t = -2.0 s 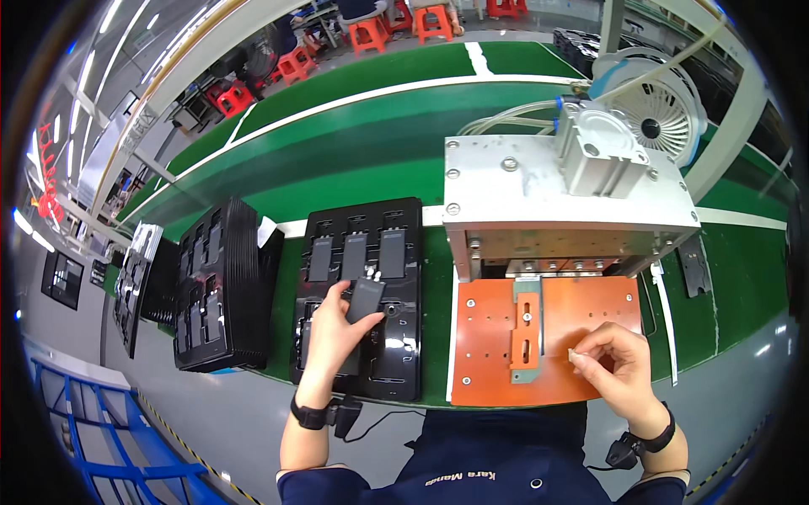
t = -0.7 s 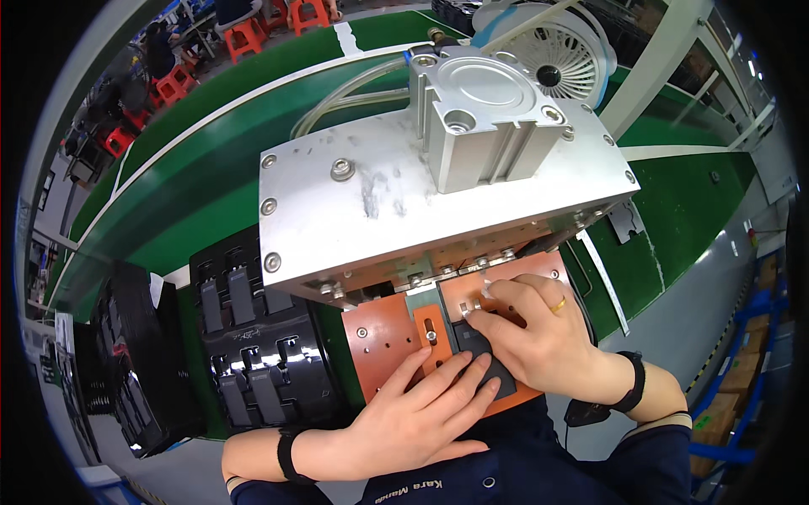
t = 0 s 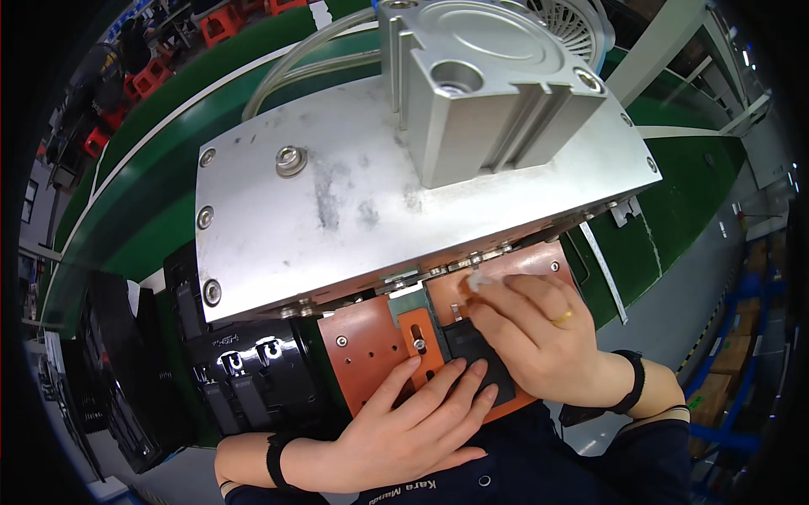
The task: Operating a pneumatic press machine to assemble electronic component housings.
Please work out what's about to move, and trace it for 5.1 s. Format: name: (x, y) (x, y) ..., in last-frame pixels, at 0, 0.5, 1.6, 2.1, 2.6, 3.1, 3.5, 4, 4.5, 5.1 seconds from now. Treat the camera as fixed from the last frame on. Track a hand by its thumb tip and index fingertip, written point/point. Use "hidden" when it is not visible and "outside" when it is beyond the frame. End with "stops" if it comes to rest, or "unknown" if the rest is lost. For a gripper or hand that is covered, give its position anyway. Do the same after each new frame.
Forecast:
black flat battery cell: (478, 359) (476, 352) hidden hidden (474, 321) (478, 351) (299, 373) (305, 371) (238, 377) (131, 414)
black plastic battery tray: (240, 347) (240, 347) (240, 347) (240, 347) (240, 347) (240, 347) (240, 347) (247, 323) (187, 331) (107, 376)
small white wad: (477, 280) (516, 327) hidden hidden (512, 287) (513, 307) (513, 321) (514, 332) (514, 332) (510, 339)
left hand: (482, 450)/(486, 393) (482, 461)/(480, 393) (472, 449)/(483, 367) (470, 447)/(491, 364) (470, 426)/(479, 366) (447, 402)/(439, 389) (283, 386)/(277, 386) (223, 412)/(211, 412) (135, 424)/(136, 411) (123, 437)/(125, 437)
right hand: (493, 338)/(481, 311) (506, 390)/(502, 349) (490, 389)/(495, 344) (495, 388)/(501, 358) (522, 374)/(515, 308) (504, 389)/(516, 333) (522, 340)/(534, 288) (520, 346)/(529, 295) (518, 339)/(524, 302) (512, 344)/(517, 317)

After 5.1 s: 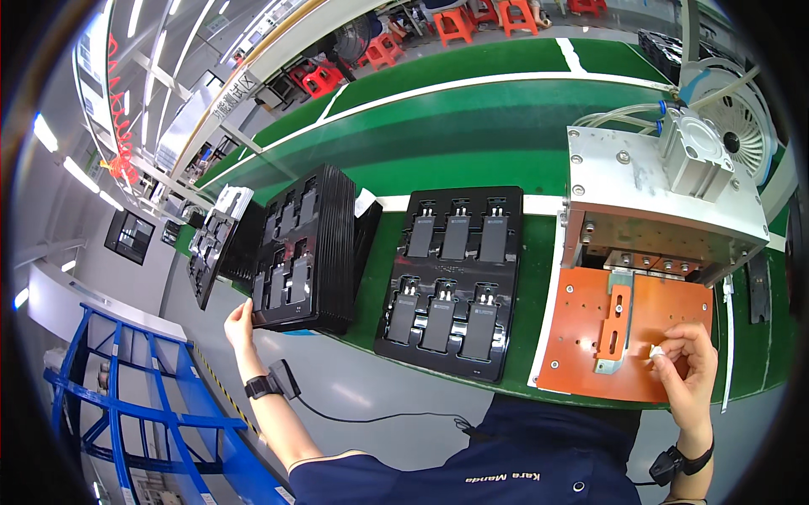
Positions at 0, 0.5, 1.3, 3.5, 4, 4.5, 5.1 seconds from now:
black flat battery cell: (421, 236) (421, 236) (424, 234) (640, 320) (628, 347) hidden hidden
small white wad: (656, 352) (649, 353) (655, 351) (657, 333) hidden hidden hidden
left hand: (248, 302)/(247, 304) (258, 278)/(247, 269) (418, 226)/(408, 223) (590, 437)/(629, 363) (601, 428)/(632, 363) (578, 442)/(619, 388) (595, 425)/(639, 359)
right hand: (656, 357)/(667, 337) (651, 360)/(661, 339) (655, 359)/(661, 347) (631, 382)/(648, 345) (628, 379)/(647, 344) (635, 389)/(647, 366) (634, 387)/(646, 362)

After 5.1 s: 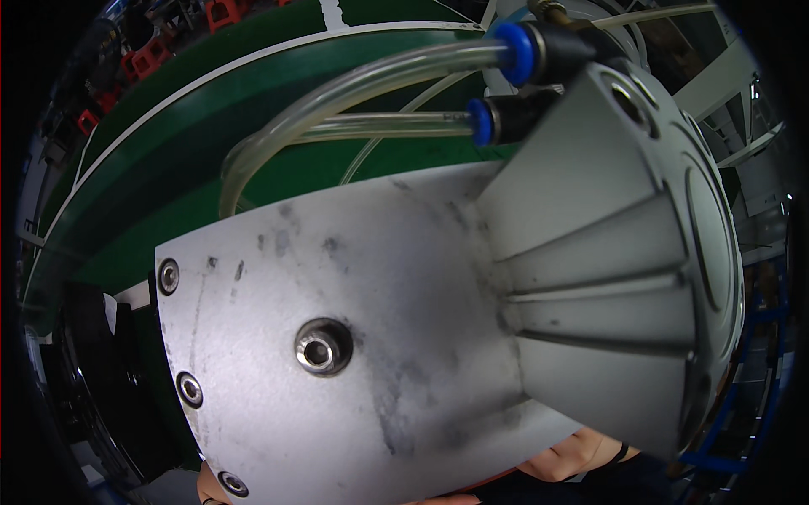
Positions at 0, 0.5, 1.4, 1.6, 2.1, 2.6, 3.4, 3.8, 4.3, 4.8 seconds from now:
black flat battery cell: hidden hidden (494, 375) (505, 386) (226, 397) (178, 318) (174, 335) stops
black flat battery cell: (244, 436) (244, 436) (244, 436) (244, 436) (244, 436) (244, 436) (247, 429) (241, 449) (496, 456) (491, 425)
small white wad: hidden hidden hidden hidden (536, 372) (521, 394) (517, 392) (466, 469) hidden hidden
left hand: (470, 502)/(491, 432) (465, 498)/(494, 438) (478, 437)/(481, 401) (481, 432)/(457, 411) (241, 413)/(218, 389) (181, 321)/(162, 301) (282, 426)/(252, 405) (245, 435)/(224, 410) (313, 453)/(263, 420) (299, 436)/(255, 403)
right hand: (498, 436)/(502, 412) (513, 432)/(517, 416) (537, 375)/(540, 302) (533, 377)/(541, 318) (538, 394)/(548, 365) (523, 402)/(529, 398) (525, 398)/(529, 394) (477, 471)/(459, 465) (514, 422)/(512, 433) (509, 405)/(526, 401)

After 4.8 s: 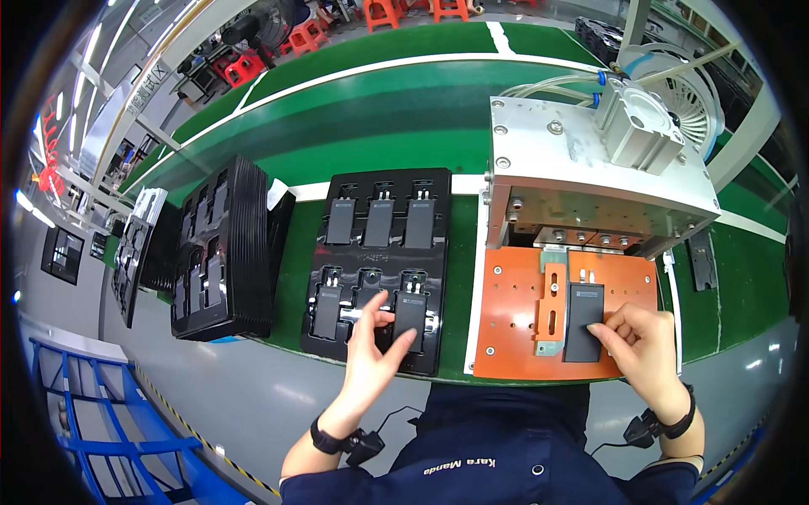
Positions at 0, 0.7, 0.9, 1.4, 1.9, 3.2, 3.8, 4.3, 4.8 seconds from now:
black flat battery cell: (584, 322) (584, 324) (582, 321) (585, 324) (577, 327) (570, 336) (568, 330) (567, 339) (566, 347)
small white wad: hidden hidden hidden hidden (586, 281) (601, 318) (600, 302) hidden hidden
left hand: (409, 337)/(388, 294) (359, 247)/(339, 220) (361, 249)/(347, 225) (349, 250)/(343, 223) (535, 428)/(572, 363) (533, 435)/(565, 365) (542, 412)/(566, 341) (546, 405)/(572, 335) (538, 408)/(574, 337)
right hand: (595, 331)/(607, 334) (603, 337)/(613, 334) (600, 338)/(610, 335) (606, 336)/(614, 330) (588, 308)/(586, 292) (576, 374)/(590, 334) (569, 353)/(591, 311) (568, 359)/(587, 321) unknown

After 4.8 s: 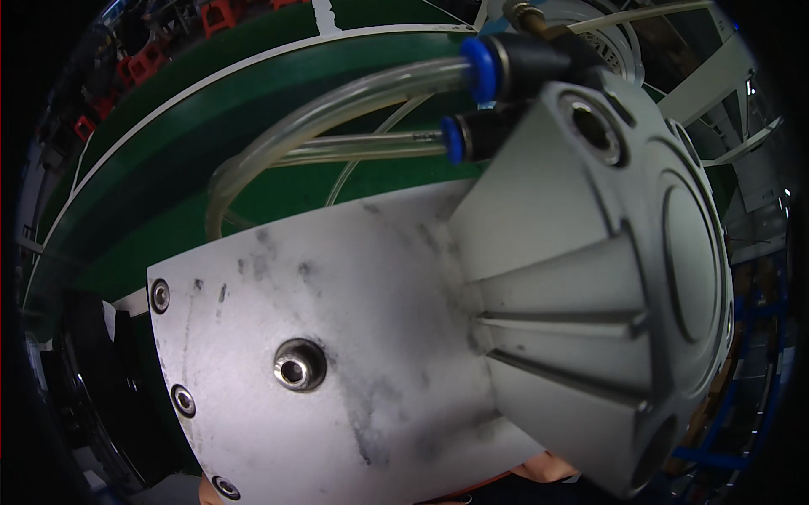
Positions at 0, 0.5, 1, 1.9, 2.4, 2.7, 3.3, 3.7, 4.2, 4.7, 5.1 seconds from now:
black flat battery cell: (470, 407) (473, 414) (475, 375) (285, 435) stops
black flat battery cell: (230, 404) (230, 404) (230, 404) (230, 404) (223, 417) outside (482, 424) (482, 444) (481, 435) stops
black flat battery cell: (242, 337) (242, 337) (242, 337) (242, 337) (242, 337) (242, 337) (242, 337) (247, 337) (243, 389) (245, 449) (245, 449)
small white wad: hidden hidden hidden (514, 416) (477, 482) (474, 465) (467, 419) (462, 388) (464, 363) (470, 361) (485, 353)
left hand: outside/(476, 437) (464, 499)/(464, 430) (442, 465)/(431, 443) (252, 402)/(228, 414) (240, 405)/(226, 394) outside (250, 329)/(233, 293) (247, 328)/(239, 320) (318, 434)/(287, 426) outside/(468, 449) outside/(466, 450)

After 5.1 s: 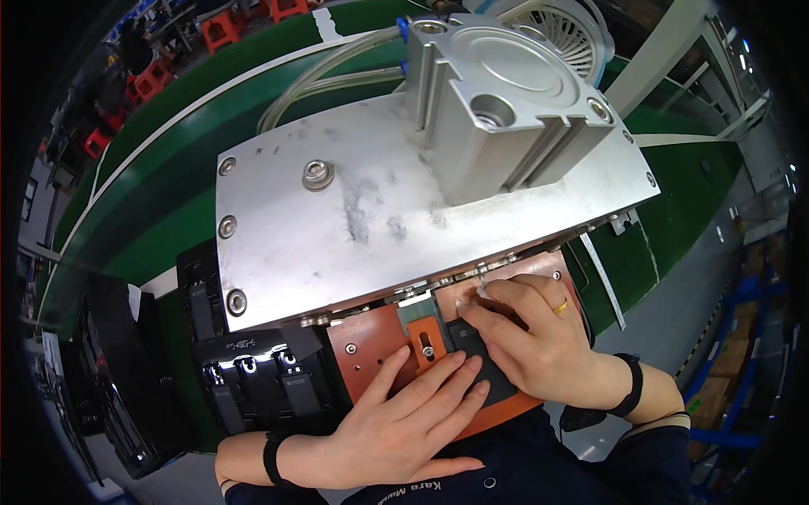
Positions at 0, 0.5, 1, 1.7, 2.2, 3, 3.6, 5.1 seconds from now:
black flat battery cell: (480, 359) (480, 355) (469, 323) hidden hidden hidden hidden (485, 352)
small white wad: (483, 289) (490, 288) (499, 311) hidden hidden hidden hidden hidden
left hand: (479, 464)/(475, 393) (474, 463)/(471, 391) (471, 461)/(473, 373) (481, 458)/(478, 378) (472, 460)/(481, 375) (467, 460)/(477, 378) (474, 454)/(476, 377) (467, 447)/(473, 385)
right hand: (491, 334)/(473, 312) (491, 346)/(476, 311) (486, 382)/(486, 338) (486, 395)/(489, 349) (486, 398)/(492, 357) (486, 396)/(490, 352) (485, 395)/(487, 354) (489, 392)/(493, 342)

